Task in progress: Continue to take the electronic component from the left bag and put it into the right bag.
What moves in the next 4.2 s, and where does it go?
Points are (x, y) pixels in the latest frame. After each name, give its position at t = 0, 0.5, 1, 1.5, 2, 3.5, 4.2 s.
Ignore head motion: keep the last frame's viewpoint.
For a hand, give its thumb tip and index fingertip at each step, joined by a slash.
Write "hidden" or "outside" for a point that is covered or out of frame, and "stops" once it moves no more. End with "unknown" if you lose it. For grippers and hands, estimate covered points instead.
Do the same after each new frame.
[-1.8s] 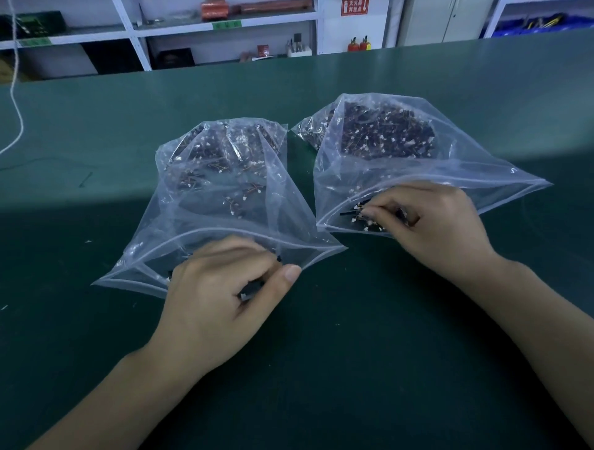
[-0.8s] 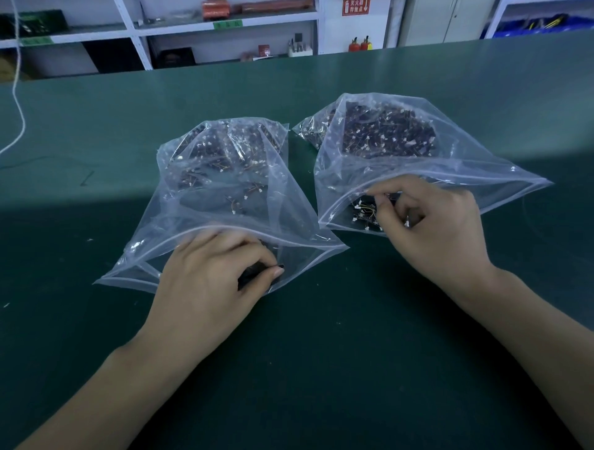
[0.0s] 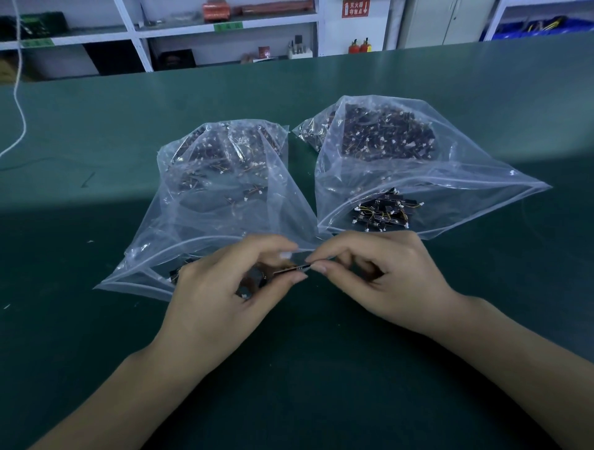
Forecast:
small black wired circuit board: (291, 268) (296, 267) (300, 272) (326, 244) hidden hidden hidden
left hand: (298, 275)/(289, 251) (292, 264)/(281, 271) (297, 273)/(281, 279) (293, 266)/(278, 282) (264, 261)/(259, 250) (294, 267)/(286, 267) (291, 268)/(288, 272)
right hand: (320, 255)/(316, 253) (319, 260)/(316, 254) (320, 263)/(319, 259) (342, 245)/(342, 243) (402, 194)/(401, 192) (320, 271)/(314, 246) (323, 261)/(322, 260)

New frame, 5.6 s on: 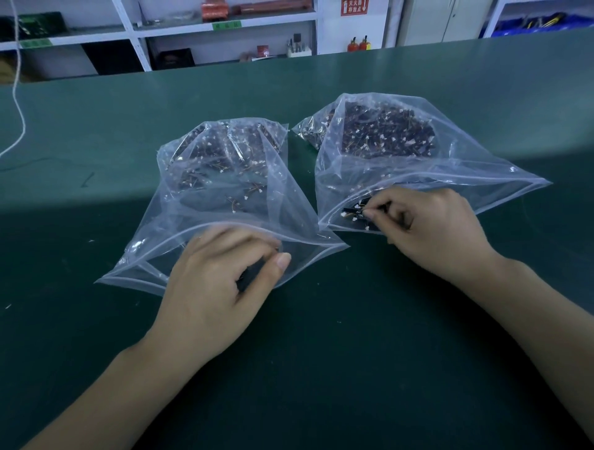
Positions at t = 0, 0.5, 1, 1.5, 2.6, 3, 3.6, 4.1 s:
small black wired circuit board: hidden (266, 261) (286, 264) (312, 267) (305, 260) (305, 262) (324, 249) (355, 231)
left hand: (276, 254)/(276, 264) (260, 268)/(268, 259) (266, 249)/(272, 246) (293, 268)/(285, 270) (292, 261)/(288, 261) (291, 263)/(288, 264) (276, 251)/(256, 278) (266, 250)/(263, 258)
right hand: (372, 210)/(372, 212) (391, 200)/(386, 196) (382, 218)/(380, 215) (321, 261)/(318, 258) (324, 252)/(325, 248) (324, 253)/(325, 250) (339, 250)/(341, 248) (359, 227)/(365, 239)

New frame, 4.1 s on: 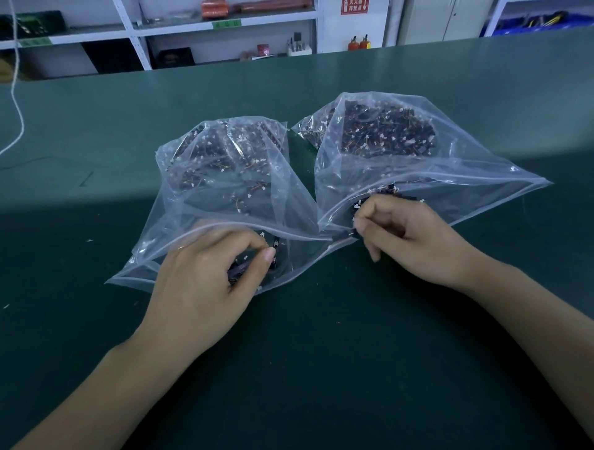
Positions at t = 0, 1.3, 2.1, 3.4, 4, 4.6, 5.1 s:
small black wired circuit board: hidden hidden (276, 258) (309, 256) (310, 261) (310, 263) (316, 253)
left hand: (264, 250)/(262, 258) (266, 270)/(270, 255) (271, 263)/(281, 248) (287, 262)/(285, 256) (289, 263)/(288, 264) (289, 266)/(286, 269) (297, 270)/(287, 264)
right hand: (358, 227)/(364, 239) (399, 198)/(389, 195) (369, 220)/(359, 233) (324, 253)/(328, 247) (321, 254)/(327, 251) (320, 256)/(325, 252) (331, 247)/(340, 248)

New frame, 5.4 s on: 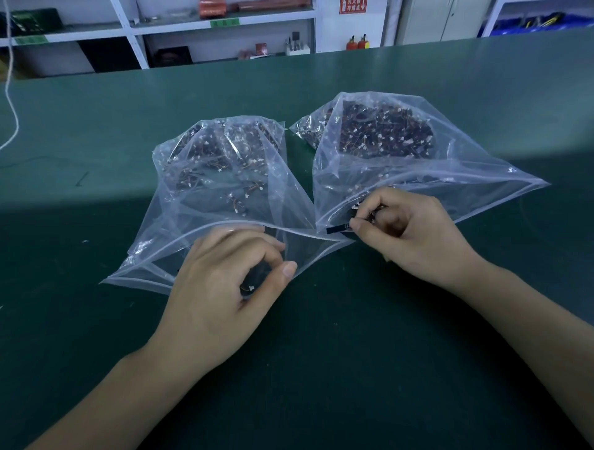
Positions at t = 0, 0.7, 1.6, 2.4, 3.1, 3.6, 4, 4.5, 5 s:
small black wired circuit board: hidden hidden (262, 265) (300, 265) (304, 268) (305, 270) (312, 271) hidden hidden
left hand: (284, 262)/(275, 275) (271, 274)/(270, 255) (251, 263)/(257, 263) (292, 266)/(285, 262) (294, 269)/(286, 273) (295, 270)/(287, 274) (301, 274)/(289, 269) (283, 261)/(260, 290) (277, 266)/(282, 270)
right hand: (354, 225)/(366, 230) (394, 190)/(394, 187) (361, 210)/(380, 239) (320, 257)/(322, 256) (321, 262)/(324, 259) (320, 262)/(323, 260) (330, 270)/(335, 267) (386, 204)/(392, 218) (400, 191)/(395, 197)

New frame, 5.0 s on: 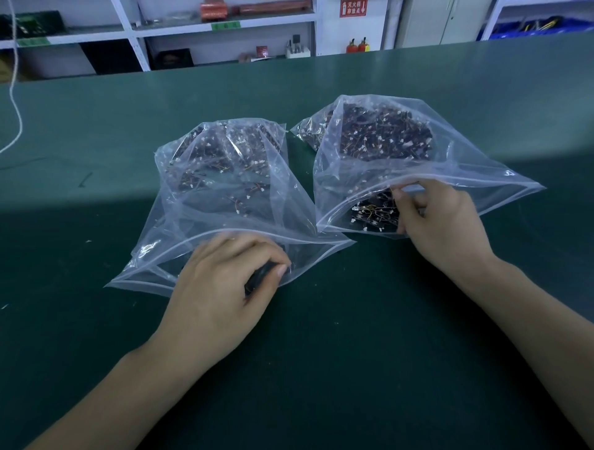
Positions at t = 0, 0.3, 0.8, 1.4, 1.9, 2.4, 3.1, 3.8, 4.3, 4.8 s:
left hand: (278, 266)/(284, 270) (278, 278)/(279, 261) (268, 279)/(276, 277) (257, 261)/(277, 257) unknown
right hand: (400, 192)/(395, 198) (389, 193)/(396, 191) (375, 206)/(368, 206) (338, 240)/(320, 236) (307, 280)/(304, 266) (313, 269)/(314, 266) (316, 260)/(317, 258) (315, 266)/(317, 268) stops

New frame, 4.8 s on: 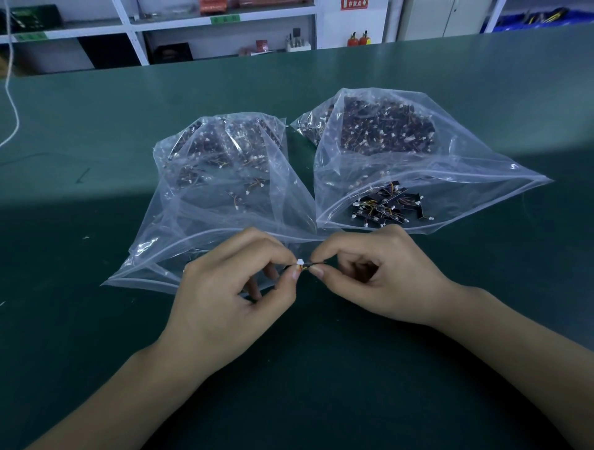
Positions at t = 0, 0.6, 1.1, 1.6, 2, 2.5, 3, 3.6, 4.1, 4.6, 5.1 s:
small black wired circuit board: (304, 265) (346, 231) hidden hidden hidden hidden hidden hidden hidden hidden hidden
small black wired circuit board: hidden hidden hidden hidden hidden hidden (306, 256) (308, 263) (309, 269) stops
left hand: (291, 265)/(290, 273) (285, 255)/(280, 274) (283, 258)/(265, 277) (273, 271)/(239, 265) (258, 266)/(244, 273) (280, 259)/(277, 259) (284, 257)/(290, 254) (294, 264)/(294, 266) (295, 272)/(293, 278) stops
right hand: (318, 264)/(318, 267) (360, 238)/(366, 242) (384, 197)/(397, 214) (372, 198)/(415, 227) (361, 207)/(407, 232) (347, 218)/(393, 243) (324, 258)/(319, 236) (320, 261)/(321, 259) (318, 265)/(317, 267) (317, 267)/(320, 271) (318, 267)/(323, 272)

